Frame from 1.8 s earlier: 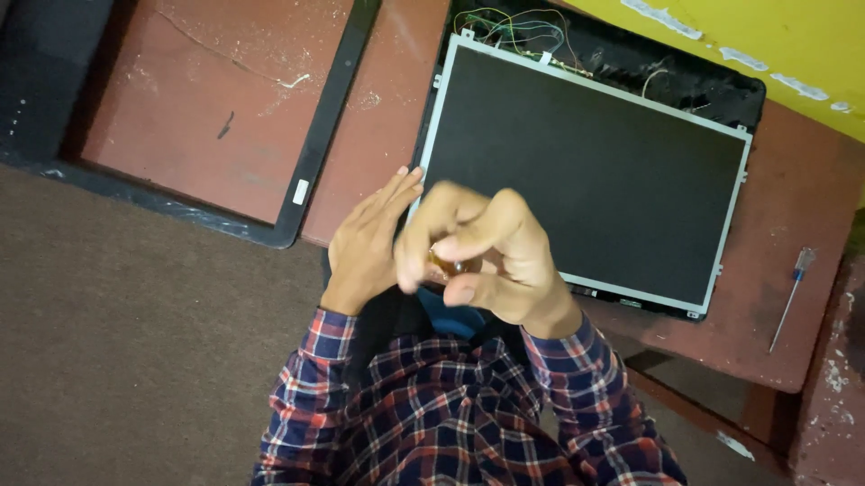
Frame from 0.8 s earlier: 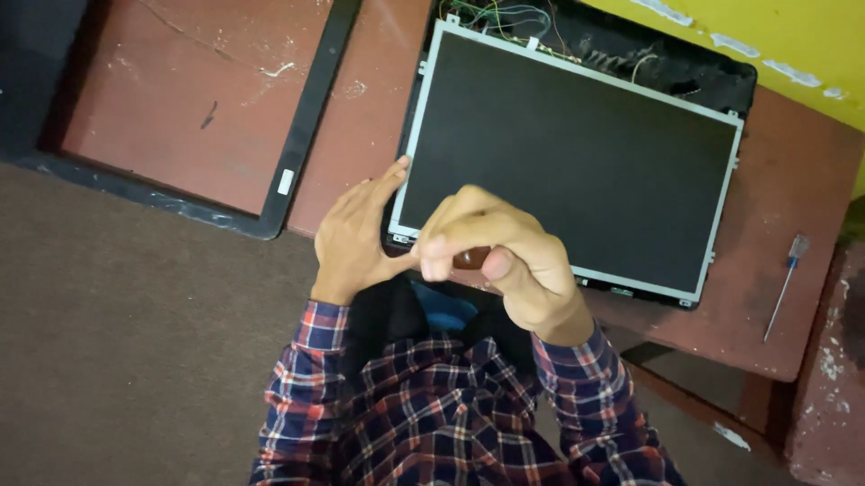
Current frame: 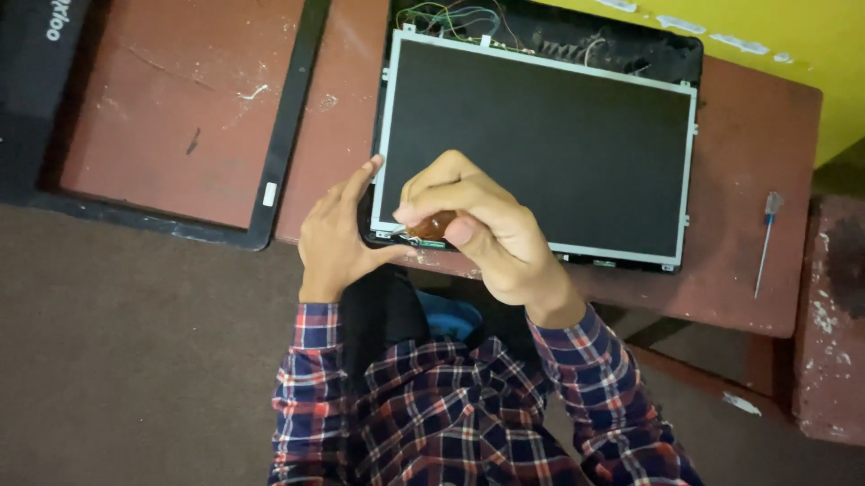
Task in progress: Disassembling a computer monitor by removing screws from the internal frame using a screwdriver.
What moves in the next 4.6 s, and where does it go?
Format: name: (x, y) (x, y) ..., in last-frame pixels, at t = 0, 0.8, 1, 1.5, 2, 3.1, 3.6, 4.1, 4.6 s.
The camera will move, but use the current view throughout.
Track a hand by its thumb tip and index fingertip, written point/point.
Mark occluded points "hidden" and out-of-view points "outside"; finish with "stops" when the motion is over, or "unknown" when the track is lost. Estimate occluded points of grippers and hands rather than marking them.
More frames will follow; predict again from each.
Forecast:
amber-handled screwdriver: (427, 225) (423, 230) (425, 223) (417, 192) (403, 206) (393, 231) (394, 215) (395, 241) (392, 233)
left hand: (425, 255)/(370, 161) (425, 259)/(371, 160) (426, 260)/(374, 159) (429, 266)/(375, 167) (416, 236)/(377, 173) (406, 228)/(376, 175) (396, 223)/(375, 175) stops
right hand: (455, 227)/(402, 216) (446, 229)/(418, 215) (455, 214)/(398, 206) (438, 211)/(436, 187) (429, 210)/(391, 192) (403, 258)/(389, 217) (429, 213)/(378, 213) (411, 229)/(356, 255) (401, 255)/(381, 220)

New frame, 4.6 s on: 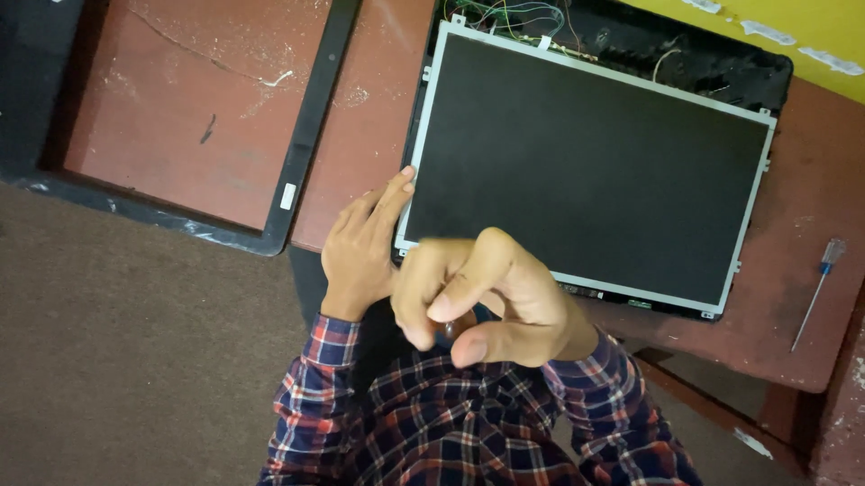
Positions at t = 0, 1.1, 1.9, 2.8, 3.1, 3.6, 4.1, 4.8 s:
amber-handled screwdriver: (453, 324) (449, 311) (448, 307) (464, 317) (445, 309) (446, 315) (467, 308) (465, 319)
left hand: (429, 245)/(411, 183) (430, 238)/(411, 185) (432, 245)/(414, 193) (442, 261)/(413, 193) (428, 239)/(413, 195) (433, 248)/(412, 192) (441, 266)/(413, 192) (443, 268)/(414, 193)
right hand: (460, 347)/(443, 312) (472, 287)/(407, 329) (472, 287)/(402, 306) (455, 367)/(462, 298) (472, 309)/(400, 322) (452, 343)/(431, 308) (495, 372)/(463, 295) (449, 359)/(464, 302)

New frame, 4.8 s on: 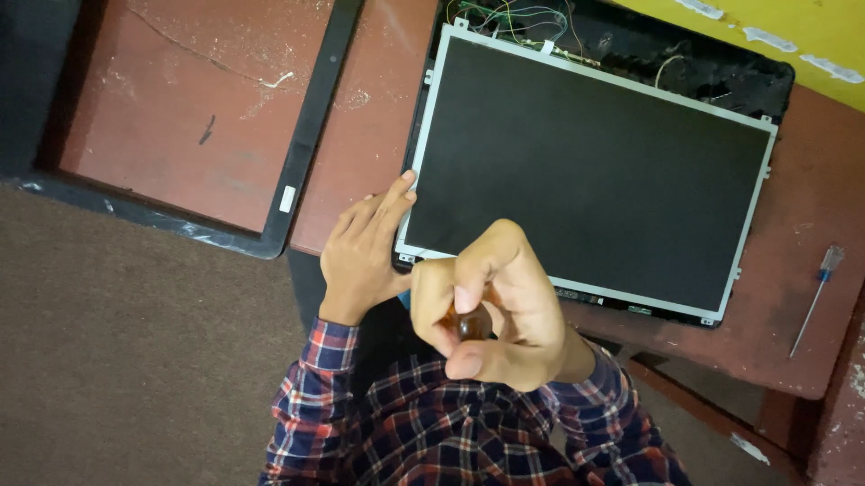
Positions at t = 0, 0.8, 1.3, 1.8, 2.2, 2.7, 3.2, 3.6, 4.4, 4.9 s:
amber-handled screwdriver: (468, 320) (455, 314) (469, 294) (470, 284) (467, 284) (489, 291) (668, 314) (775, 355) (723, 350) (737, 364)
left hand: (443, 268)/(414, 193) (441, 259)/(413, 194) (437, 247)/(414, 195) (442, 257)/(414, 196) (440, 254)/(414, 195) (441, 280)/(416, 204) (467, 270)/(458, 251) (524, 270)/(521, 271) (775, 192)/(788, 192) (759, 130)/(814, 119)
right hand: (451, 359)/(467, 303) (467, 343)/(428, 310) (500, 280)/(446, 291) (502, 273)/(450, 277) (500, 272)/(449, 277) (528, 277)/(471, 282) (797, 319)/(742, 324) outside (790, 369)/(806, 354) (794, 375)/(820, 372)

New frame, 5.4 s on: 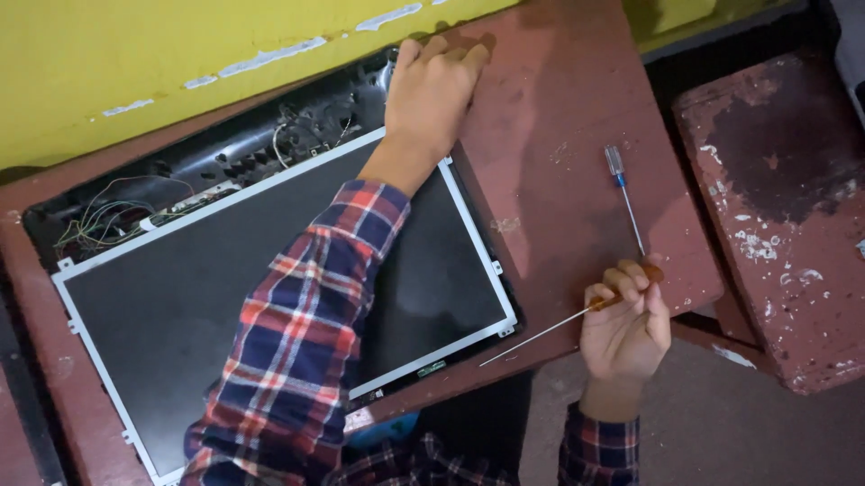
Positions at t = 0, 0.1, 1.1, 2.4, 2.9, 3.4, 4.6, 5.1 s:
amber-handled screwdriver: (588, 309) (589, 311) (592, 334) (565, 452) (544, 463) (531, 466) outside outside
left hand: (444, 93)/(476, 61) (441, 93)/(468, 71) (425, 287)/(451, 257) (469, 377)/(478, 382) (472, 383)/(481, 381) (470, 378)/(479, 381) (465, 394)/(471, 391) (404, 335)/(421, 329)
right hand: (651, 285)/(659, 266) (650, 285)/(658, 264) (678, 321)/(669, 291) (580, 420)/(651, 449) (552, 452)/(613, 454) (546, 455)/(593, 467) outside outside

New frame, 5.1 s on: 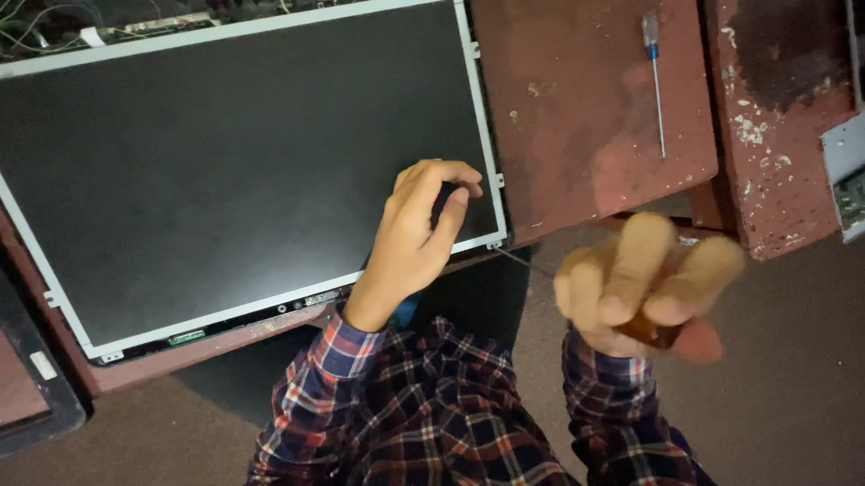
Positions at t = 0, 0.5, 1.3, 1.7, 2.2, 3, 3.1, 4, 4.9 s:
amber-handled screwdriver: (624, 316) (638, 296) (641, 309) (637, 312) (633, 311) (646, 321) (648, 327) (634, 349) (614, 329)
left hand: (461, 189)/(478, 184) (457, 190)/(477, 182) (460, 194)/(481, 188) (478, 199)/(485, 186) (476, 201)/(486, 187) (459, 210)/(492, 207) (457, 214)/(490, 211) (459, 212)/(499, 196) (454, 211)/(496, 195)
right hand: (639, 326)/(645, 313) (707, 356)/(669, 303) (662, 363)/(674, 303) (633, 361)/(662, 303) (693, 332)/(652, 308) (755, 416)/(670, 325) (677, 369)/(674, 329) (641, 386)/(656, 359) (639, 349)/(626, 311)

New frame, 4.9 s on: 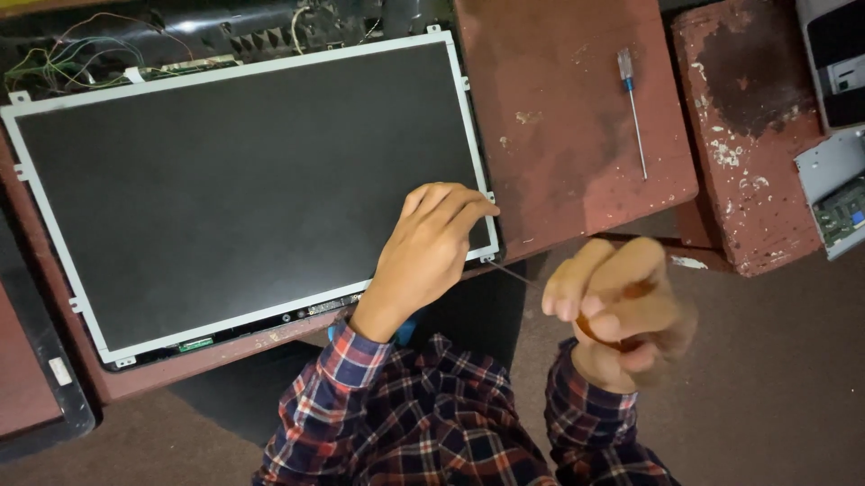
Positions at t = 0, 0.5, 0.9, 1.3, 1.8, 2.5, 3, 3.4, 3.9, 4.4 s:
amber-handled screwdriver: (597, 324) (610, 320) (609, 321) (599, 321) (618, 310) (622, 315) (628, 326) (624, 319) (615, 319) (644, 318)
left hand: (453, 227)/(492, 212) (420, 225)/(445, 223) (427, 227)/(453, 222) (428, 231)/(461, 221) (431, 230)/(465, 222) (454, 253)/(477, 243) (477, 268)/(485, 256) (484, 268)/(484, 262) (487, 271)/(486, 267) (488, 275)/(488, 261)
right hand: (620, 342)/(606, 307) (637, 359)/(639, 317) (614, 351)/(629, 320) (628, 357)/(619, 318) (654, 348)/(645, 312) (650, 347)/(645, 313) (594, 339)/(652, 327) (618, 335)/(631, 295) (668, 338)/(610, 325) (675, 357)/(658, 314)

